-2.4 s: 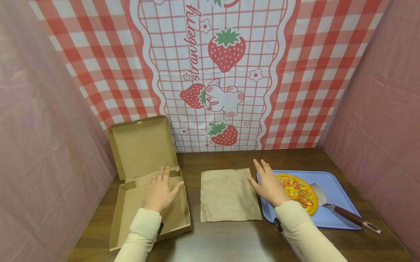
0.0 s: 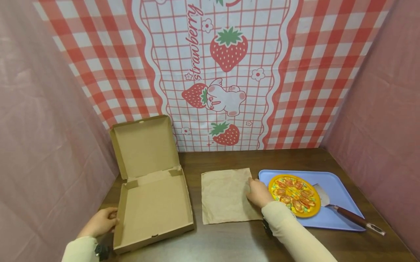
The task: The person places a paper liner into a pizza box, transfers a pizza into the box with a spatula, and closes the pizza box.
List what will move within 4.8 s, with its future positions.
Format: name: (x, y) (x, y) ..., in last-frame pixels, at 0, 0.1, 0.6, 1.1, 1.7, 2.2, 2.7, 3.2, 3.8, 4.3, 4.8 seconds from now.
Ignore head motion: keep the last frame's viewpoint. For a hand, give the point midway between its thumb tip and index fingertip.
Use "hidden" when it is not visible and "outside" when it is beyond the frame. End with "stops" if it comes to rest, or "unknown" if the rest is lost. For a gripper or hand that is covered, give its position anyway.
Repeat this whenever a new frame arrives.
brown paper liner: (229, 196) (229, 196) (226, 197) (226, 196) (224, 189) (222, 179) (207, 181) (191, 186) (178, 193) (171, 197) (166, 201)
right hand: (253, 185) (253, 185) (255, 182) (253, 184) (252, 178) (251, 170) (236, 171) (219, 175) (204, 181) (197, 184) (193, 184)

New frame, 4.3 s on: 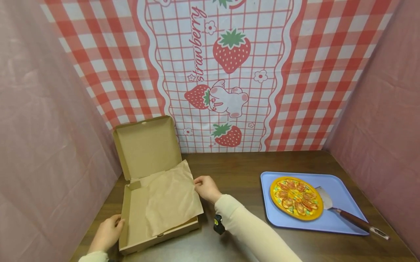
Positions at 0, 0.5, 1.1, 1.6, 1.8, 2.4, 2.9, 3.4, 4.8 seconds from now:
brown paper liner: (173, 198) (168, 201) (163, 204) (159, 205) stops
left hand: (128, 216) (128, 216) (128, 216) (128, 217) (128, 216) (128, 216) (128, 216) (129, 217) (153, 192)
right hand: (199, 185) (195, 185) (190, 187) (189, 188) (190, 187) (189, 189) (195, 187) (228, 177) (344, 193)

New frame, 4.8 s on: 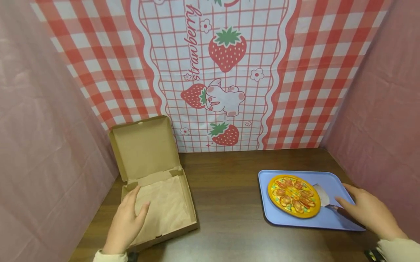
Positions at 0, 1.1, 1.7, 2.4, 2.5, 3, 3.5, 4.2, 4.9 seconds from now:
left hand: (150, 192) (246, 201) (260, 203) (266, 201) stops
right hand: (341, 190) (356, 212) (357, 217) (354, 215) (353, 215) (351, 215) (354, 213) (351, 212) (342, 209)

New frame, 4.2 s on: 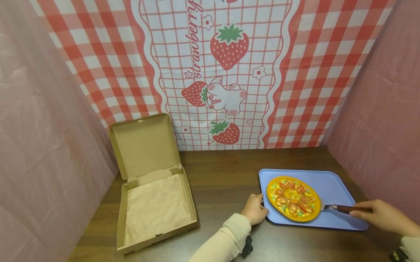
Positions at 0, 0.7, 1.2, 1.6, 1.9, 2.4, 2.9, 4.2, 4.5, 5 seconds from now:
toy pizza: (293, 198) (289, 199) (289, 198) (289, 198) (289, 198) (289, 198) (290, 196) (287, 179) (280, 176) (265, 173)
metal spatula with wooden handle: (341, 208) (333, 209) (329, 208) (326, 208) (326, 208) (326, 208) (328, 207) (325, 191) (317, 187) (301, 180)
left hand: (268, 200) (269, 201) (269, 200) (268, 199) (268, 200) (269, 200) (269, 200) (262, 199) (250, 194) (220, 183)
right hand: (352, 212) (343, 209) (339, 209) (335, 208) (335, 208) (335, 209) (337, 208) (335, 193) (326, 189) (310, 181)

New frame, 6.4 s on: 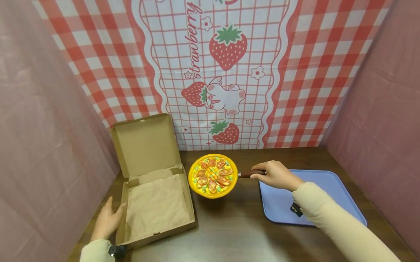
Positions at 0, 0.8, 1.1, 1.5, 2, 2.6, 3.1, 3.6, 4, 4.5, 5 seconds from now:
toy pizza: (213, 175) (192, 182) (186, 181) (175, 185) (166, 192) (162, 201) (161, 202) (161, 201) stops
metal spatula with wooden handle: (246, 175) (224, 177) (217, 177) (207, 179) (197, 185) (191, 194) (190, 194) (190, 194) (188, 192) stops
left hand: (123, 198) (131, 208) stops
right hand: (253, 174) (231, 177) (225, 177) (214, 180) (203, 187) (200, 195) (200, 195) (199, 195) (198, 193) stops

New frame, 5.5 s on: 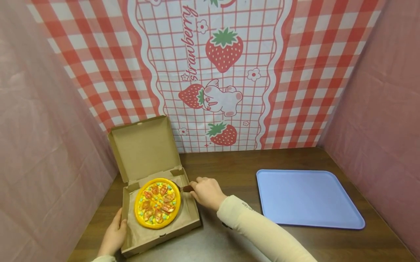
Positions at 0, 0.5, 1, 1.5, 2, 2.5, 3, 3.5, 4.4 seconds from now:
metal spatula with wooden handle: (187, 188) (187, 189) (190, 185) (190, 184) (192, 181) (194, 178) (198, 174) (209, 175) (274, 171)
right hand: (196, 189) (196, 189) (198, 185) (199, 184) (200, 181) (202, 178) (206, 174) (217, 176) (283, 173)

